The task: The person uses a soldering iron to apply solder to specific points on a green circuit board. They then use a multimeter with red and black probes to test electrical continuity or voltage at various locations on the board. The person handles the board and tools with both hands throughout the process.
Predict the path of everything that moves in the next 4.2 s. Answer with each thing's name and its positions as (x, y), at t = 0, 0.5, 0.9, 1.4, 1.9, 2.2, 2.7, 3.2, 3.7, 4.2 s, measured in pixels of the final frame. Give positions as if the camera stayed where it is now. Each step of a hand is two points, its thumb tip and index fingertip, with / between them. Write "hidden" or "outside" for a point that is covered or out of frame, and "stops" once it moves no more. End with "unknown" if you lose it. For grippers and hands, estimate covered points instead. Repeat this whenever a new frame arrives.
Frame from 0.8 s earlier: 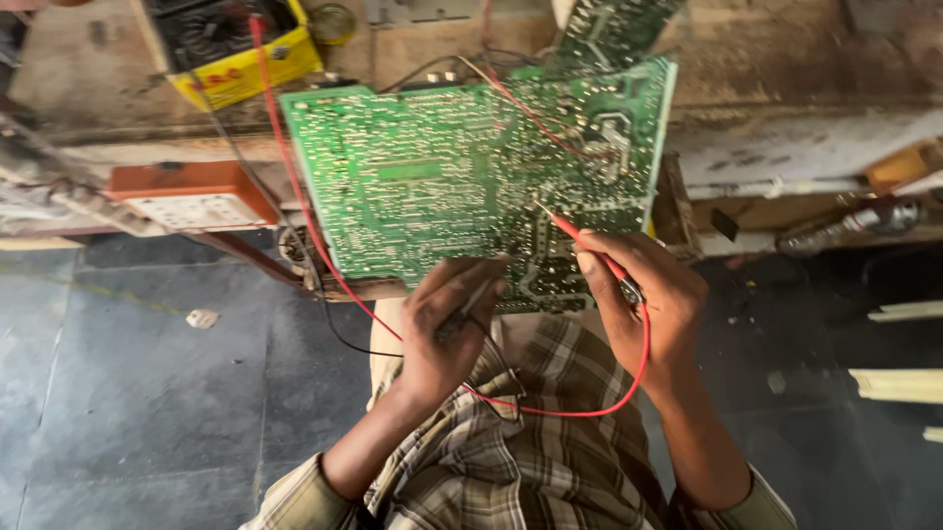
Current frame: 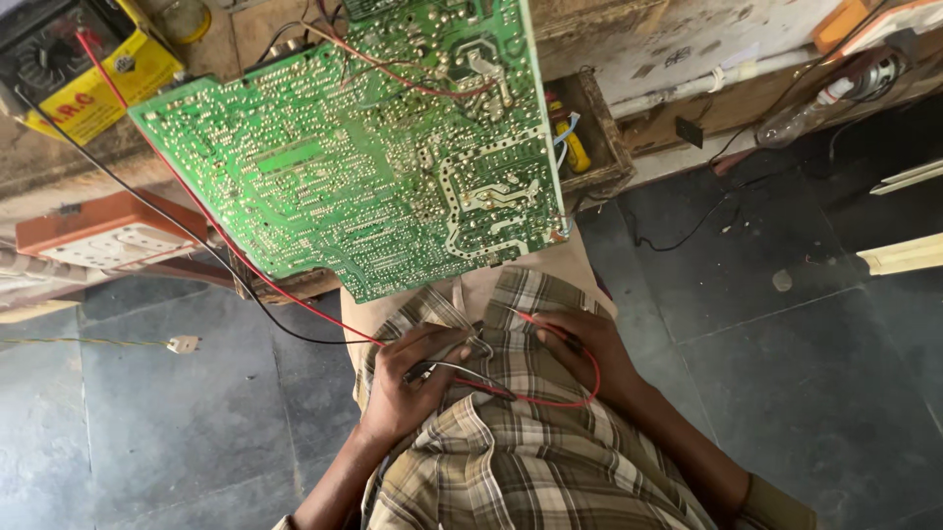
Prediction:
red multimeter probe with lead: (553, 330) (556, 333) (540, 332) (534, 313) (522, 266) (472, 223) (447, 206) (438, 208) (444, 202) (440, 201)
black multimeter probe with lead: (439, 358) (394, 348) (371, 285) (369, 286) (365, 282) stops
left hand: (464, 353)/(464, 332) (430, 326)/(426, 300) (402, 265)/(387, 243) (398, 264)/(384, 240) stops
right hand: (540, 333)/(534, 314) (542, 336)/(537, 317) (540, 342)/(534, 323) (535, 324)/(530, 306) (530, 281)/(530, 258) (475, 231)/(466, 205) (447, 214)/(437, 186) (444, 222)/(434, 189) (453, 218)/(440, 186) (447, 214)/(439, 187)

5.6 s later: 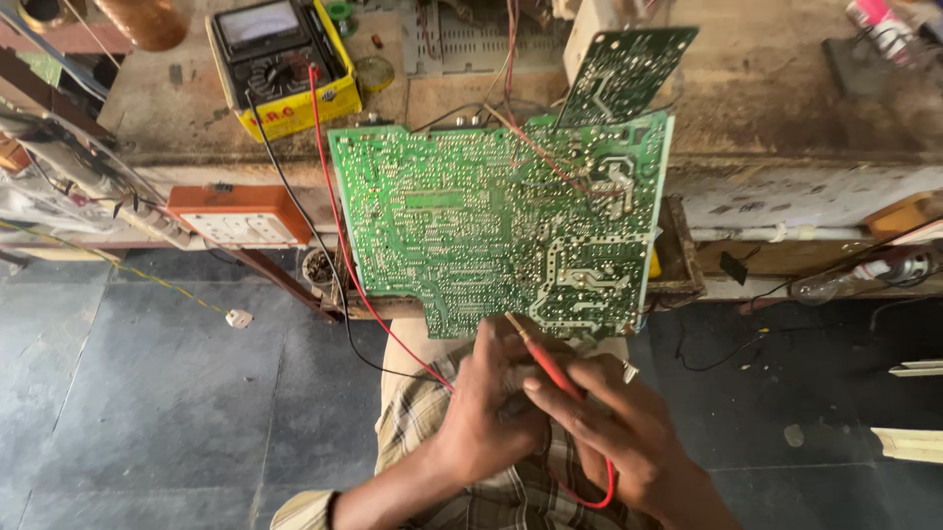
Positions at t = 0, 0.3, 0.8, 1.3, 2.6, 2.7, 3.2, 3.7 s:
red multimeter probe with lead: (548, 365) (673, 359) outside outside outside outside (768, 45) (816, 164)
black multimeter probe with lead: (516, 403) (676, 450) outside outside outside outside outside hidden
left hand: (538, 384)/(529, 327) (609, 475)/(627, 418) (459, 384)/(464, 353) outside (430, 186)/(426, 141) (430, 187)/(426, 142) (415, 227)/(414, 189) (401, 355)/(400, 339)
right hand: (557, 408)/(539, 381) (643, 424)/(653, 373) outside outside outside outside unknown

